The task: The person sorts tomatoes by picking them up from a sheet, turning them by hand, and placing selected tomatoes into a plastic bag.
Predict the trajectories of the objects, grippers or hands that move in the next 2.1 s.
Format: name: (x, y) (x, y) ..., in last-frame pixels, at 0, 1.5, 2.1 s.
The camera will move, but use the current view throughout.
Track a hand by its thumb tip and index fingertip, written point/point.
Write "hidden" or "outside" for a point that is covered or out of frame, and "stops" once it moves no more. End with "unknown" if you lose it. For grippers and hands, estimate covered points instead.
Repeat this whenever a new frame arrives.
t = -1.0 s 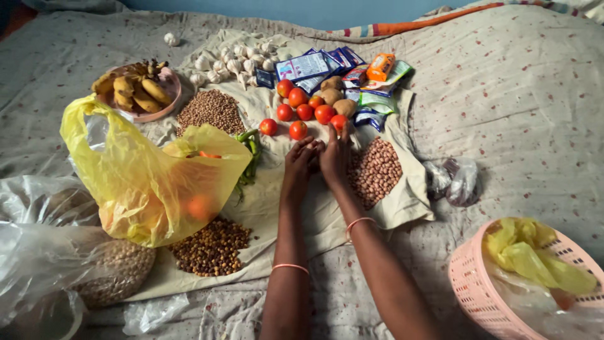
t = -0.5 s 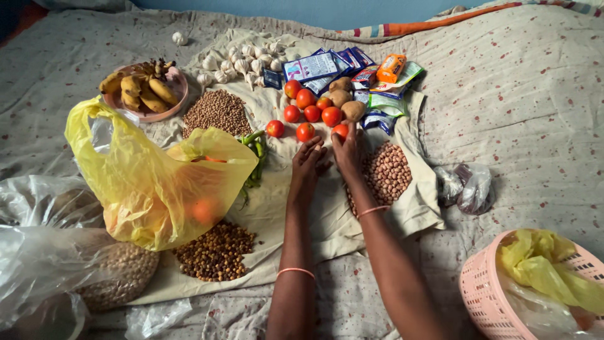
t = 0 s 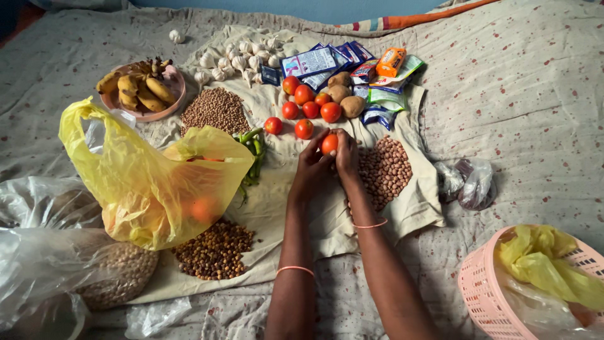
red tomato: (329, 144) (321, 139) (315, 139)
left hand: (330, 152)/(327, 132) (311, 146)/(315, 133) (314, 147)/(313, 132)
right hand: (342, 131)/(331, 133) (333, 125)/(320, 139) (324, 131)/(318, 133)

